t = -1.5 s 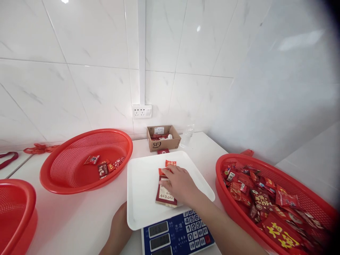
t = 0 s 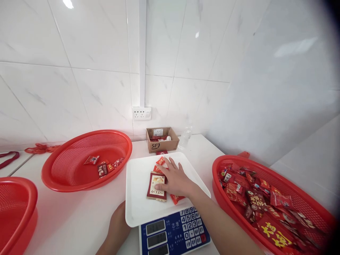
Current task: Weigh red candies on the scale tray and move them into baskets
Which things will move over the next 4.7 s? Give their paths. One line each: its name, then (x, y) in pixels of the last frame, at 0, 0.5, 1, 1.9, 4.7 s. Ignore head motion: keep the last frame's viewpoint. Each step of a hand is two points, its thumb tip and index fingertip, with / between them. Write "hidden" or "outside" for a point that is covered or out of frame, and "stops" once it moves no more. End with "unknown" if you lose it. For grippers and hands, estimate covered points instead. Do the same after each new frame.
right hand: (154, 186)/(156, 164) (167, 164)/(164, 162) (164, 184)/(161, 169) (212, 240)/(203, 231) unknown

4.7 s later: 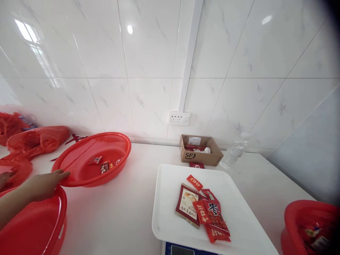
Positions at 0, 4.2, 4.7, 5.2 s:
maroon and cream snack packet: (189, 205) (189, 205) (189, 196) (190, 194)
red snack packet with black character: (214, 211) (214, 211) (207, 207) (209, 209)

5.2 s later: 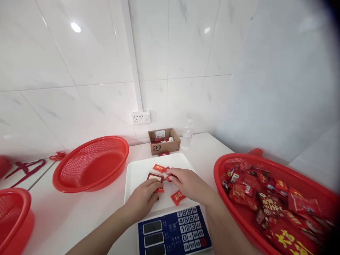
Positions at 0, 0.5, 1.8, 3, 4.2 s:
maroon and cream snack packet: (155, 180) (155, 188) (149, 182) hidden hidden
red snack packet with black character: (168, 186) (169, 186) (175, 185) (166, 182) (170, 186)
left hand: (157, 192)/(165, 188) (160, 184)/(163, 181) (183, 191)/(180, 178) (171, 195)/(166, 170) (179, 197)/(167, 169)
right hand: (172, 177)/(165, 178) (172, 174)/(165, 174) (177, 171)/(171, 162) (175, 182)/(163, 170) (174, 174)/(165, 169)

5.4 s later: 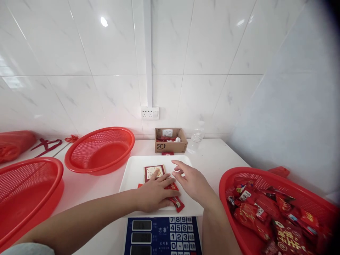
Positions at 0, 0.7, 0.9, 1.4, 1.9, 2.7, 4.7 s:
maroon and cream snack packet: (155, 173) (155, 173) (155, 173) (155, 173) (156, 173) hidden (101, 162)
red snack packet with black character: (171, 188) (154, 186) (156, 186) (157, 184) (158, 185) hidden (115, 156)
small dark red candy packet: (178, 205) (178, 205) (176, 205) (173, 194) (171, 185) (171, 186) hidden
left hand: (176, 205)/(183, 196) (152, 193)/(157, 177) (151, 198)/(156, 176) (140, 186)/(143, 187) (161, 192)/(160, 168) (162, 180)/(166, 177) unknown
right hand: (175, 172)/(171, 162) (172, 184)/(164, 175) (169, 191)/(164, 174) (175, 188)/(165, 178) (172, 173)/(165, 164) (174, 170)/(170, 161) (179, 164)/(175, 156)

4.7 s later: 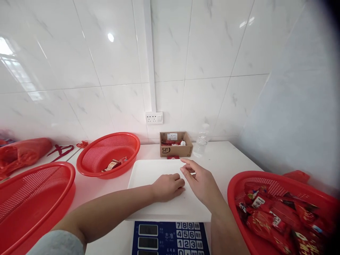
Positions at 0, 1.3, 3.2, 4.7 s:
right hand: (183, 167)/(180, 160) (185, 207)/(179, 192) (255, 210)/(255, 194) (166, 180)/(166, 167)

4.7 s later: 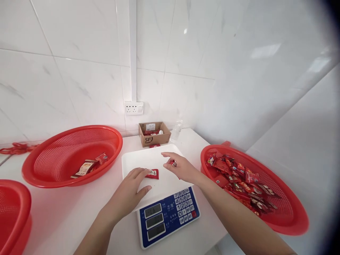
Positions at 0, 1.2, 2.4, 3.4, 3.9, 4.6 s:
small red candy wrapper: hidden hidden hidden hidden (247, 177) (253, 169)
left hand: (148, 184)/(151, 172) (149, 177)/(149, 183) unknown
right hand: (164, 164)/(160, 153) (153, 180)/(157, 185) (240, 175)/(240, 167) (240, 184)/(241, 178) (245, 174)/(244, 171) (247, 163)/(246, 166)

